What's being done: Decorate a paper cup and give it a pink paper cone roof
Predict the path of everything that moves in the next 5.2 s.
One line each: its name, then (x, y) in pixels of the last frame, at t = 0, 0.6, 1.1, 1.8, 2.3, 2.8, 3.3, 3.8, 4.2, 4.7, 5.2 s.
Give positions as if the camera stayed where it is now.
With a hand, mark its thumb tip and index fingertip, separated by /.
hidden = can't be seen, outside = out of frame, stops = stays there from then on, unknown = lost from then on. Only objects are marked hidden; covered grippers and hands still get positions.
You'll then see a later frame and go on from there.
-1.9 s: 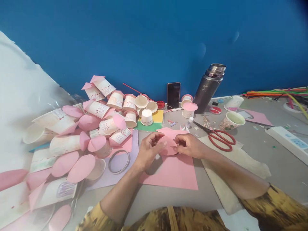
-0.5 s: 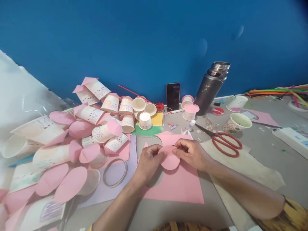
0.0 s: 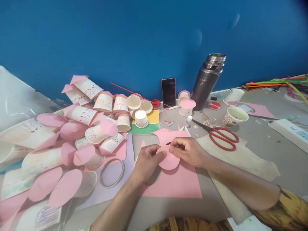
pink paper circle (cone roof): (169, 158) (166, 155) (167, 157) (170, 161) (167, 155) (164, 156) (162, 156) (161, 156) (161, 157) (154, 156) (156, 153)
white glue stick: (189, 121) (189, 121) (189, 121) (189, 121) (189, 121) (189, 121) (189, 121) (189, 121) (189, 121) (188, 121) (170, 140)
left hand: (166, 152)/(162, 159) (166, 149)/(164, 153) (167, 150)/(166, 156) (169, 153)/(168, 157) (166, 149)/(164, 156) (165, 146)/(165, 153) (165, 152)/(164, 153) (162, 152)/(164, 152) (166, 151)/(164, 155) (159, 148)/(158, 154) (155, 143)/(156, 148)
right hand: (171, 150)/(174, 152) (171, 142)/(179, 152) (172, 147)/(178, 152) (172, 150)/(176, 156) (174, 139)/(177, 149) (171, 150)/(164, 150) (167, 155)/(162, 149) (165, 156)/(161, 147) (165, 159)/(160, 147) (185, 120)/(188, 117) (169, 144)/(164, 137)

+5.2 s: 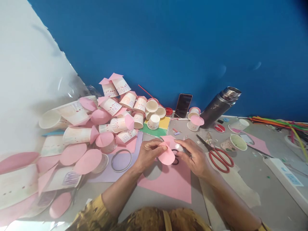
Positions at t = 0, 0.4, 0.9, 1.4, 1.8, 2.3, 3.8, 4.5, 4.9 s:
pink paper circle (cone roof): (167, 155) (167, 156) (169, 157) (170, 158) stops
white glue stick: (179, 148) (178, 151) (178, 152) (179, 152) (178, 153) (178, 154) (188, 151) stops
left hand: (168, 147)/(166, 151) (169, 148)/(168, 150) (168, 149)/(172, 147) (168, 150)/(173, 149) (169, 150)/(172, 149) (169, 151)/(173, 153) (173, 153)/(171, 156) (173, 153)/(171, 158) (171, 151)/(170, 156)
right hand: (178, 151)/(175, 144) (177, 151)/(174, 148) (177, 151)/(172, 147) (174, 150)/(174, 148) (175, 151)/(172, 148) (175, 152)/(173, 149) (174, 151)/(178, 156) (174, 152)/(177, 157) (175, 152)/(176, 155)

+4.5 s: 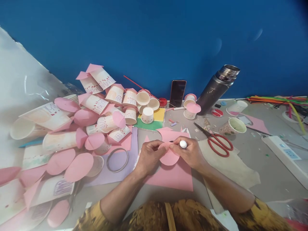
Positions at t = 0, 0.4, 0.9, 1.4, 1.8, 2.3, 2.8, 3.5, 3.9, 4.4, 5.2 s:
pink paper circle (cone roof): (169, 155) (167, 154) (168, 154) (169, 155) (168, 155) (170, 158) (172, 144) (166, 144) (169, 147) (163, 144) (163, 144)
white glue stick: (183, 144) (183, 144) (184, 145) (183, 144) (190, 139) (183, 147) (189, 140) (180, 145) (188, 139) (179, 142) (175, 142)
left hand: (169, 146)/(168, 152) (167, 145)/(166, 150) (168, 145)/(167, 152) (169, 146)/(167, 151) (169, 147)/(167, 152) (169, 149)/(167, 155) (177, 152)/(173, 141) (167, 142)/(168, 143) (174, 147)/(172, 148) (169, 144)/(170, 143) (164, 143)/(161, 148)
right hand: (171, 145)/(174, 150) (171, 146)/(172, 148) (172, 145)/(175, 150) (172, 145)/(174, 149) (176, 139)/(176, 144) (172, 146)/(172, 150) (177, 137)/(177, 143) (169, 145)/(175, 153) (175, 141)/(175, 145) (171, 144)/(175, 142) (174, 143)/(172, 143)

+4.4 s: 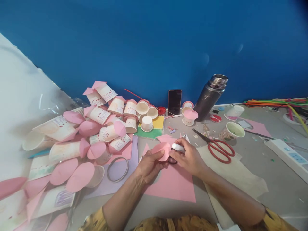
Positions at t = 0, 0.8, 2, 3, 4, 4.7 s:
white glue stick: (178, 148) (173, 149) (173, 150) (171, 153) stops
left hand: (167, 150)/(169, 150) (163, 150)/(160, 155) (166, 149)/(164, 153) (168, 153)/(164, 152) (168, 152)/(165, 153) (167, 151)/(166, 150)
right hand: (170, 151)/(174, 149) (172, 150)/(171, 150) (171, 150)/(171, 150) (170, 152)/(171, 156) (170, 152)/(173, 161) (172, 152)/(171, 158)

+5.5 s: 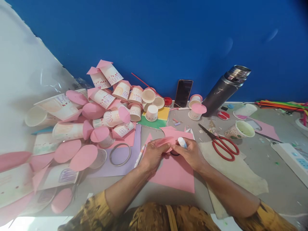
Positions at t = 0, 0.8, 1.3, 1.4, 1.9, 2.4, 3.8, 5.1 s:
pink paper circle (cone roof): (167, 143) (168, 143) (170, 142) (172, 142) (165, 137) (163, 137) (175, 149) (169, 139)
white glue stick: (182, 143) (184, 142) (185, 142) (186, 141) (196, 135) (194, 141) (189, 137) hidden
left hand: (173, 144)/(173, 146) (174, 145)/(174, 147) (175, 147)/(173, 154) (175, 145)/(173, 153) (170, 142)/(165, 150) (165, 134)/(163, 149) (176, 148)/(177, 146) (170, 141)/(171, 139)
right hand: (173, 145)/(179, 151) (175, 142)/(182, 149) (175, 142)/(185, 150) (175, 142)/(186, 150) (183, 135)/(182, 139) (180, 142)/(182, 145) (181, 139)/(184, 143) (198, 127)/(196, 125)

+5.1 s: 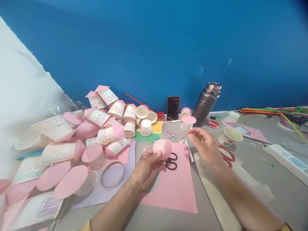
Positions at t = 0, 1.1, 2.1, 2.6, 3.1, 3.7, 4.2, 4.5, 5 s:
pink paper circle (cone roof): (162, 150) (167, 163) (168, 155) (168, 157) (176, 143) (181, 141) (182, 143) stops
decorated white paper cup: (146, 128) (146, 128) (146, 128) (146, 128) (146, 128) (152, 126) (147, 138) (152, 139) (154, 139)
left hand: (163, 151)/(165, 150) (169, 158)/(166, 164) (166, 153)/(170, 155) (168, 155)/(170, 156) (148, 131)/(145, 126) (149, 119)/(147, 120) (136, 129)/(147, 121) (142, 135)/(150, 123) (144, 137)/(149, 123)
right hand: (188, 135)/(187, 134) (171, 161)/(175, 162) (172, 153)/(176, 157) (173, 150)/(170, 146) (181, 139)/(179, 137) (187, 135)/(183, 134) stops

